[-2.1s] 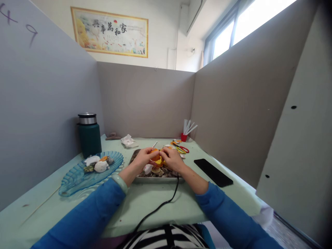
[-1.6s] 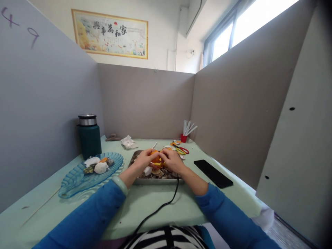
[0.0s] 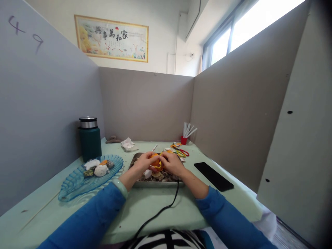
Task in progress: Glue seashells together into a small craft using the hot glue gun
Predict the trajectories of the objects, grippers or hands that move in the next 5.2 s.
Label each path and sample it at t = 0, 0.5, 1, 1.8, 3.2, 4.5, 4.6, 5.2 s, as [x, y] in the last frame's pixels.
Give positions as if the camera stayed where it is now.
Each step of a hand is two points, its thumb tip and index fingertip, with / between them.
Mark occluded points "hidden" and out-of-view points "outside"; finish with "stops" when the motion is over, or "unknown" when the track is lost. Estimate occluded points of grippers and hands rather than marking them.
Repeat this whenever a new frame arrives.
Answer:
left hand: [161, 156]/[159, 159] [162, 156]/[159, 159] [162, 156]/[158, 160] [161, 155]/[158, 158] [156, 164]/[160, 154] [159, 157]/[159, 158] stops

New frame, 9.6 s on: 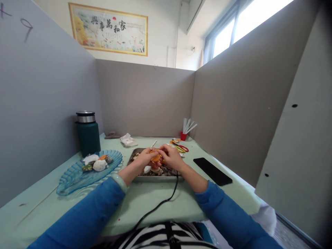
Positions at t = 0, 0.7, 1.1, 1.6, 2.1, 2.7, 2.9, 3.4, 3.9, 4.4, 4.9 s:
orange seashell craft piece: [155, 158] [154, 158] [154, 159] [153, 159] [151, 155] [151, 154] [150, 153] [150, 153] [149, 152] stops
yellow hot glue gun: [161, 160] [161, 160] [161, 160] [161, 160] [161, 160] [161, 158] [163, 148] [167, 143] [163, 146] stops
left hand: [161, 152]/[159, 153] [159, 149]/[158, 154] [159, 151]/[158, 155] [159, 151]/[157, 155] [156, 148]/[155, 151] [153, 150]/[153, 149] [152, 149]/[152, 149] [152, 149]/[152, 149] [152, 148]/[152, 150] [150, 148]/[151, 148] [149, 146]/[150, 147]
right hand: [159, 151]/[159, 153] [158, 153]/[160, 157] [158, 154]/[159, 158] [158, 154]/[160, 158] [162, 148]/[163, 153] [163, 162]/[165, 157] [164, 151]/[166, 150] [164, 154]/[163, 151] [164, 158]/[161, 155] stops

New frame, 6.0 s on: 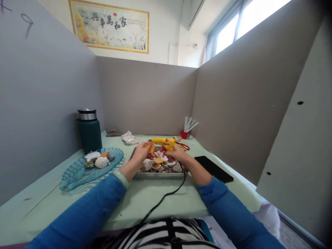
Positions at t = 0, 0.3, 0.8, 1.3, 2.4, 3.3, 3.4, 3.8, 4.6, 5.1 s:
orange seashell craft piece: [151, 148] [151, 148] [150, 148] [151, 148] [154, 150] [155, 154] [155, 154] [155, 157] stops
yellow hot glue gun: [165, 142] [165, 142] [164, 143] [165, 143] [161, 158] [164, 160] stops
left hand: [153, 143]/[153, 145] [154, 144]/[153, 146] [151, 144]/[152, 145] [151, 144]/[152, 145] [155, 145]/[155, 146] [160, 146]/[159, 150] [159, 146]/[159, 151] [158, 151]/[158, 154] stops
right hand: [165, 154]/[161, 151] [165, 154]/[162, 151] [164, 155]/[161, 152] [164, 154]/[161, 152] [161, 163]/[163, 157] [162, 151]/[163, 156] [161, 152]/[163, 157] [160, 154]/[164, 160] stops

